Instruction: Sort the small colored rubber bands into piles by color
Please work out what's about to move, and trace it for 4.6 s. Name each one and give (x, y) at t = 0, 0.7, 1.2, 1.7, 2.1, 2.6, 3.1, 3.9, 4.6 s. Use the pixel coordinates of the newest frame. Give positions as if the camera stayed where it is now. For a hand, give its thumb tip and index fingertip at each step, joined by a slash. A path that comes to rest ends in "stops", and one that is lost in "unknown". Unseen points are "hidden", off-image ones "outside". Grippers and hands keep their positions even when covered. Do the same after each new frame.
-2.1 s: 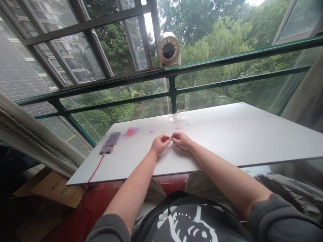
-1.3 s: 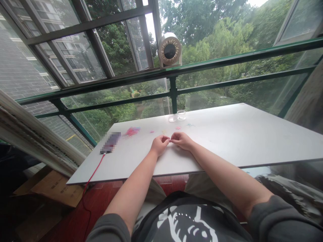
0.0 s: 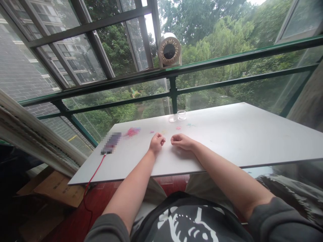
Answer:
left hand: (164, 138)/(162, 139) (169, 145)/(170, 146) (170, 142)/(171, 140) (172, 143)/(170, 141) (172, 142)/(171, 143) (170, 141)/(170, 141) (170, 141)/(169, 140) (174, 143)/(171, 143) (170, 141)/(171, 142)

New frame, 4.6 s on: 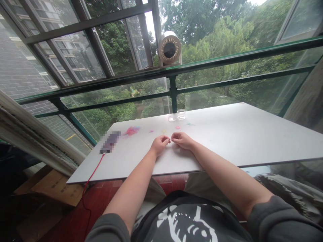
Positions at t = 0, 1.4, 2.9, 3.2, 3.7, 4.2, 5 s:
green rubber band: (171, 139) (171, 139) (193, 123) (194, 124) (198, 121) (191, 125) (191, 125)
left hand: (169, 140)/(170, 141) (171, 141)/(171, 140) (169, 140)/(169, 141) (169, 140)/(169, 141) (169, 140)/(169, 141) (172, 151)/(173, 151) (131, 147)/(125, 143)
right hand: (173, 141)/(173, 141) (171, 141)/(173, 142) (194, 125)/(193, 125) (195, 125)/(194, 126) (201, 120)/(197, 121) (194, 129)/(197, 133) (193, 137)/(197, 141)

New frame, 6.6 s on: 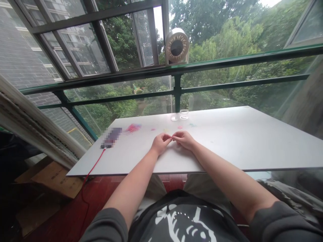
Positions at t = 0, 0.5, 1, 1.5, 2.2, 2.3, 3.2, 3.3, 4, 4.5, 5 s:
right hand: (172, 138)/(172, 140) (174, 138)/(175, 139) (173, 140)/(173, 139) (173, 140)/(174, 140) (177, 133)/(180, 135) (179, 131)/(181, 133) (175, 139)/(176, 139) stops

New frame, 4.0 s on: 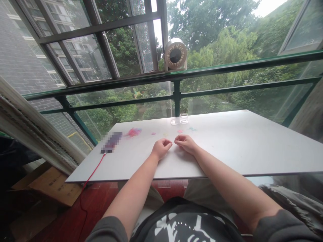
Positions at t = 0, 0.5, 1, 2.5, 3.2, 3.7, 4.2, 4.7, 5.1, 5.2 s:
yellow rubber band: (172, 143) (172, 143) (171, 143) (165, 133) stops
left hand: (172, 144)/(171, 144) (172, 144)/(171, 145) (171, 145)/(170, 146) (163, 133)/(164, 134) (166, 138)/(169, 137) (129, 130)/(132, 126) (129, 140)/(132, 135) (127, 143)/(130, 138) (129, 141)/(131, 141) (129, 141)/(131, 141)
right hand: (175, 142)/(176, 143) (176, 142)/(176, 143) (176, 143)/(176, 143) (180, 135)/(182, 137) (178, 139)/(179, 140) stops

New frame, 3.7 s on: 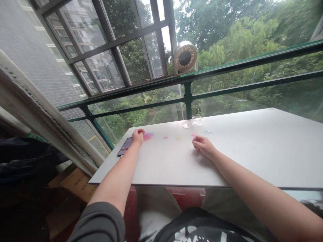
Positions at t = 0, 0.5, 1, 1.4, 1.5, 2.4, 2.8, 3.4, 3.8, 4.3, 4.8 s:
left hand: (142, 133)/(145, 130) (142, 144)/(144, 139) (141, 146)/(143, 142) (143, 145)/(144, 144) (142, 144)/(144, 144) (143, 146)/(145, 145) (142, 144)/(142, 143) (145, 145)/(145, 144) (145, 148)/(144, 146) (142, 146)/(143, 147) (141, 144)/(143, 145)

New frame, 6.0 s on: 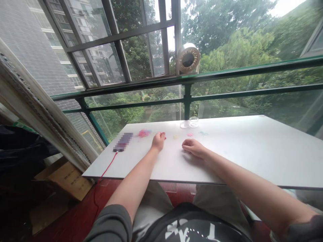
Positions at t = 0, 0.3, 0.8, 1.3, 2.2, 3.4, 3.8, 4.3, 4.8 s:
pink rubber band: (165, 136) (182, 143) (183, 144) (183, 144) (185, 144) (187, 143) (187, 143) (187, 143) (193, 137)
left hand: (163, 133)/(165, 138) (181, 140)/(181, 145) (182, 142)/(181, 146) (183, 142)/(182, 146) (184, 146)/(183, 147) (183, 146)/(182, 145) (184, 146)/(183, 146) (184, 146)/(183, 147) (177, 141)/(177, 141)
right hand: (183, 148)/(183, 148) (184, 146)/(185, 147) (185, 143)/(186, 145) (185, 145)/(186, 147) (186, 145)/(186, 147) (187, 145)/(187, 145) (188, 145)/(188, 146) (188, 145)/(188, 146) (193, 139)/(194, 140)

